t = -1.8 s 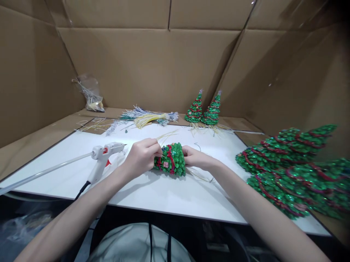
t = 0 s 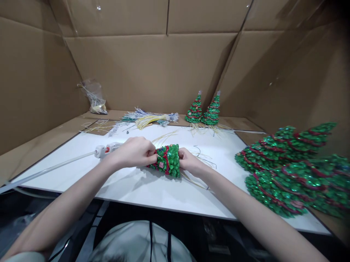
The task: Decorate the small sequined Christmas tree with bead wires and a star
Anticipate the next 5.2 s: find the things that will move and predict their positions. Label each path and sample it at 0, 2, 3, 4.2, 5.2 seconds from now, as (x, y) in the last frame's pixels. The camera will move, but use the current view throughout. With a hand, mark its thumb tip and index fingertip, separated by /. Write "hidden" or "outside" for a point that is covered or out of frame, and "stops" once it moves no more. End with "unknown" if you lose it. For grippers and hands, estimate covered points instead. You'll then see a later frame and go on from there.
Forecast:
white hot glue gun: (106, 151) (106, 151) (115, 146) (125, 164) (130, 164)
left hand: (156, 157)/(147, 161) (91, 186)/(89, 188) (122, 155)/(124, 151) (128, 173)/(129, 173) (130, 171)/(126, 176)
right hand: (164, 165)/(161, 160) (167, 166)/(167, 165) (165, 165)/(163, 162) stops

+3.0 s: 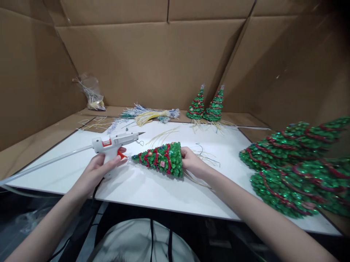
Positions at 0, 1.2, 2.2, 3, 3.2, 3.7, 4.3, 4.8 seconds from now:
white hot glue gun: (112, 146) (124, 164) (129, 165) stops
left hand: (120, 155)/(123, 150) (127, 174)/(128, 173) (129, 172)/(125, 177) (128, 172)/(123, 178) (128, 173)/(124, 179) (131, 173)/(127, 178) stops
right hand: (167, 164)/(164, 161) (162, 161)/(162, 159) stops

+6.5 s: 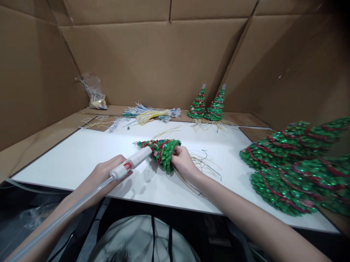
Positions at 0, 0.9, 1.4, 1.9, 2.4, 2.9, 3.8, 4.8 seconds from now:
white hot glue gun: (130, 163) (128, 164) (110, 146) (108, 146) (105, 147) stops
left hand: (130, 170)/(126, 176) (128, 170)/(124, 176) (116, 153)/(115, 158) unknown
right hand: (163, 156)/(164, 158) (164, 156)/(163, 157) (164, 156)/(163, 155) (168, 156)/(173, 156) (167, 156)/(169, 155) (166, 156)/(169, 155) (167, 157)/(169, 155) (166, 157)/(166, 155)

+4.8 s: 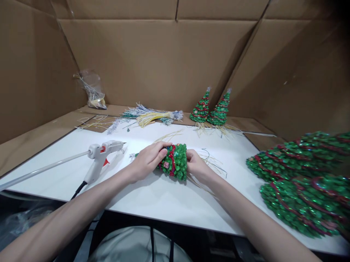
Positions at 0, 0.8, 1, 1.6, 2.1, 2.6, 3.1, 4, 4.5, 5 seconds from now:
right hand: (170, 165)/(169, 162) (171, 166)/(172, 164) (170, 166)/(170, 163) (170, 168)/(174, 165) (171, 169)/(175, 166) (171, 169)/(175, 166) (170, 170)/(172, 164) (172, 169)/(176, 165) (171, 170)/(173, 165) (170, 170)/(172, 163)

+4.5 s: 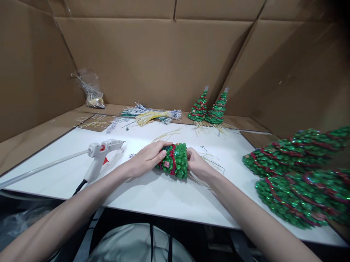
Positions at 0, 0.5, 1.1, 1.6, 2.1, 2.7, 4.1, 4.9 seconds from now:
left hand: (169, 152)/(175, 146) (169, 152)/(175, 146) (170, 153)/(176, 146) (169, 153)/(176, 146) (170, 153)/(173, 149) (165, 152)/(170, 151) stops
right hand: (170, 168)/(172, 162) (170, 167)/(171, 161) (171, 165)/(174, 160) (169, 168)/(167, 159) (169, 164)/(166, 158) (169, 165)/(171, 160) (169, 165)/(167, 159) (170, 168)/(168, 161)

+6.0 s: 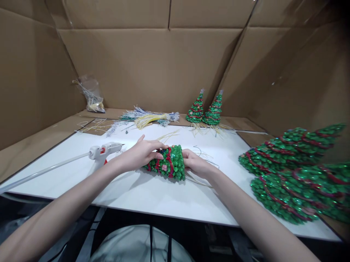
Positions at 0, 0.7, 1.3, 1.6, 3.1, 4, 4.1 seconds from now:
left hand: (159, 154)/(168, 151) (159, 154)/(167, 152) (161, 156)/(165, 154) (161, 156)/(167, 153) (149, 169)/(159, 158) (148, 168)/(161, 159) (147, 165)/(159, 158)
right hand: (170, 162)/(172, 163) (180, 151)/(183, 160) (180, 151)/(188, 160) (180, 151)/(187, 161) (179, 152)/(188, 161) (179, 155)/(188, 163) (179, 155)/(187, 164)

